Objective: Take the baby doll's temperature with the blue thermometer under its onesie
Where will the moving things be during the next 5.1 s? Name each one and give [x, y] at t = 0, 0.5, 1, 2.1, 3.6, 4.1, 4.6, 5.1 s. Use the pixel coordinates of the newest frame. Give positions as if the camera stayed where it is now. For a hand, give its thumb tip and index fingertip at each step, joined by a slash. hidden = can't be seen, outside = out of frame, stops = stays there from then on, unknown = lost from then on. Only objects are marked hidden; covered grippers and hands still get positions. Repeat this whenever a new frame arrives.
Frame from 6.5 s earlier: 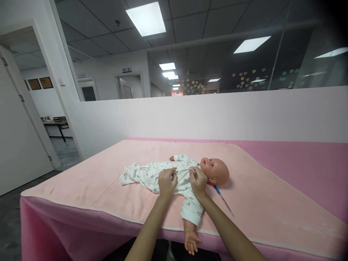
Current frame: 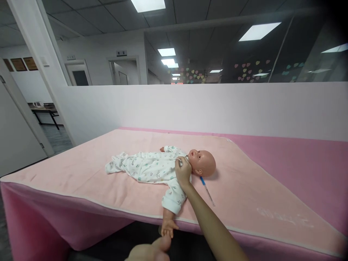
blue-tipped thermometer: [208, 191] [208, 191] [208, 191] hidden [173, 163] hidden hidden hidden

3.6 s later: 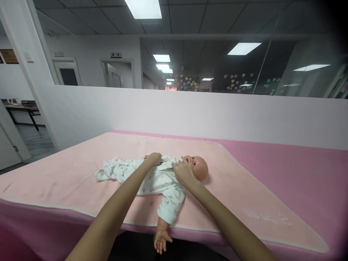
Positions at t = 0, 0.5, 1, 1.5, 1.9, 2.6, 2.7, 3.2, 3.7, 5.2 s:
right hand: [176, 169]/[173, 170] [198, 156]/[196, 156] [203, 159]/[192, 160] [204, 158]/[197, 159] [210, 159]/[205, 156] [208, 158]/[201, 159] [211, 159]/[206, 158] [202, 158]/[197, 161] [202, 158]/[200, 155] [202, 158]/[199, 158]

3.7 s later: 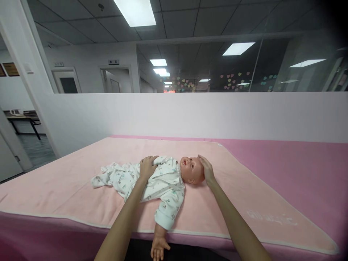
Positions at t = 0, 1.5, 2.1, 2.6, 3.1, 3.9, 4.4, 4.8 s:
left hand: [155, 165]/[159, 157] [155, 165]/[159, 157] [160, 159]/[161, 156] [177, 167]/[177, 162] [164, 155]/[165, 158] [174, 166]/[173, 166] stops
right hand: [201, 159]/[199, 155] [201, 159]/[197, 159] [200, 157]/[193, 161] [200, 157]/[195, 161] [188, 161]/[185, 159] [195, 163]/[194, 158] [190, 163]/[192, 154] [186, 162]/[187, 154]

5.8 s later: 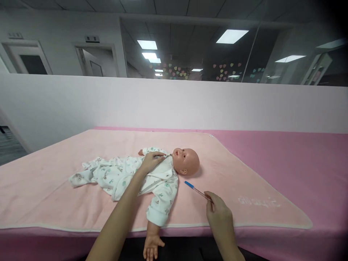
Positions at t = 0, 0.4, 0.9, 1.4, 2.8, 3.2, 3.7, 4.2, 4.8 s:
left hand: [164, 157]/[166, 156] [162, 155]/[163, 154] [160, 157]/[162, 155] [162, 160]/[166, 157] [158, 160]/[163, 158] [157, 160]/[162, 162] [158, 161]/[162, 159] [157, 162]/[162, 156] [158, 161]/[162, 156]
right hand: [212, 201]/[206, 194] [168, 171]/[160, 168] [163, 161]/[160, 160] stops

